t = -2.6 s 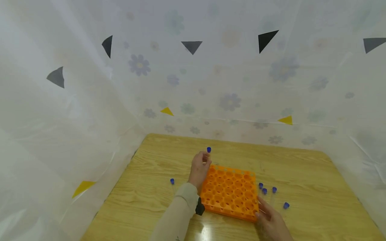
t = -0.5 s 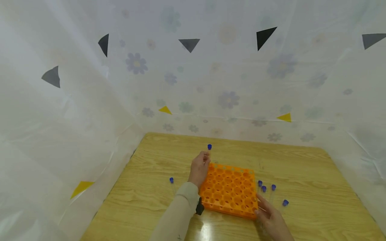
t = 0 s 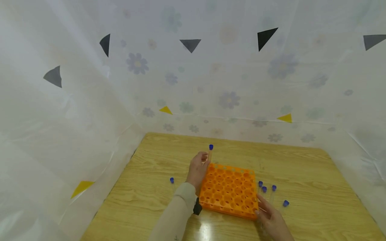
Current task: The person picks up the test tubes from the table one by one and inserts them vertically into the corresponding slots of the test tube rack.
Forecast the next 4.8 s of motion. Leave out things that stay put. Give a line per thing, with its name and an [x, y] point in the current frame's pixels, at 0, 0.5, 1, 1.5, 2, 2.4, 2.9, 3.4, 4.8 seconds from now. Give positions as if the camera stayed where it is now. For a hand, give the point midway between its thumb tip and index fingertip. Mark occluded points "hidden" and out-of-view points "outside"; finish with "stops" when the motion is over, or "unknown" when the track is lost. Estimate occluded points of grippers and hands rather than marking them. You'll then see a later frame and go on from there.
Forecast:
clear test tube with blue cap: [174, 191] [174, 191] [174, 191] [174, 191] [176, 195] [176, 195] [179, 191] [186, 172] [204, 167]
left hand: [211, 157] [196, 157] [179, 162] [173, 179] [175, 187] [175, 186] [179, 181] [192, 162] [209, 156]

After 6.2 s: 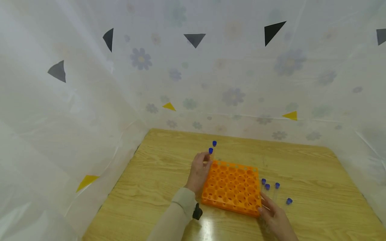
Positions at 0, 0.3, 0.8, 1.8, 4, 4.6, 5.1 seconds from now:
clear test tube with blue cap: [282, 210] [282, 210] [282, 210] [282, 210] [287, 212] [272, 192] hidden
left hand: [214, 158] [213, 158] [210, 158] [205, 186] [207, 192] [206, 192] unknown
right hand: [261, 201] [261, 201] [261, 201] [261, 200] [290, 211] [273, 181] unknown

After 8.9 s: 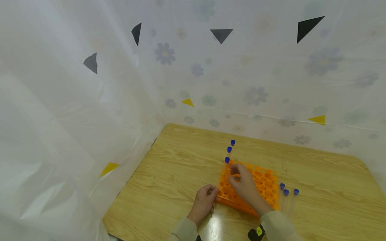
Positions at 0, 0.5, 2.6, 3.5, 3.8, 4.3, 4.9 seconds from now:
clear test tube with blue cap: [292, 209] [292, 209] [294, 209] [292, 191] [286, 182] [265, 179] [241, 181]
right hand: [232, 173] [261, 180] [298, 210] [294, 183] [287, 176] [266, 171] [237, 173]

